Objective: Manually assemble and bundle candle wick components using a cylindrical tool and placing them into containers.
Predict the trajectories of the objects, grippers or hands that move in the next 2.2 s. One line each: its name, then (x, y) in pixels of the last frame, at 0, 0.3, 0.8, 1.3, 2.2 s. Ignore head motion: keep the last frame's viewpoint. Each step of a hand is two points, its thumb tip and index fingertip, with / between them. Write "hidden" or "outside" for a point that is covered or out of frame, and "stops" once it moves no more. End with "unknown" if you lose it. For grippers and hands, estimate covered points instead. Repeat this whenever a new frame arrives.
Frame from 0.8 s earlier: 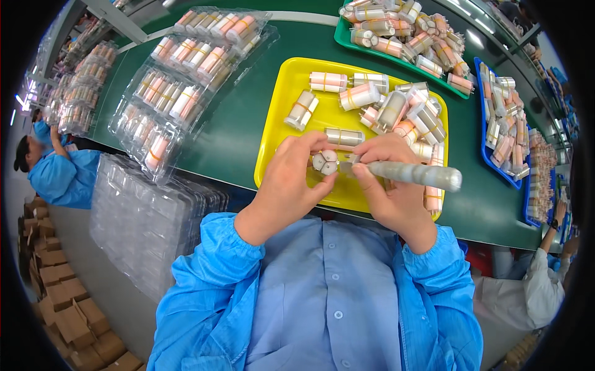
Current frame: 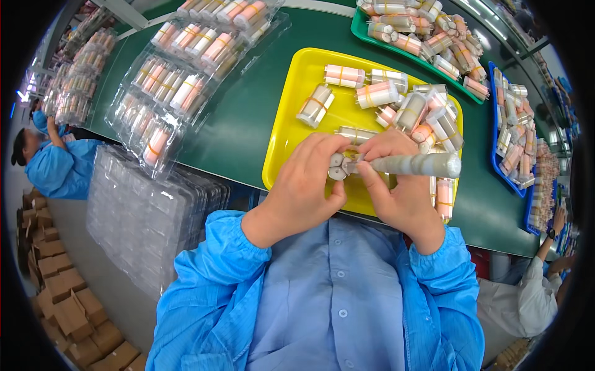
blade tool with grey cylindrical handle: (409, 165) (424, 165) (407, 154) (408, 144) (440, 190)
left hand: (337, 182)/(344, 141) (337, 174)/(338, 137) (331, 169)/(330, 127) (334, 178)/(333, 126) (165, 28)/(160, 24)
right hand: (359, 167)/(368, 159) (364, 164)/(376, 156) (357, 159)/(365, 151) (356, 153)/(363, 145) (392, 170)/(405, 163)

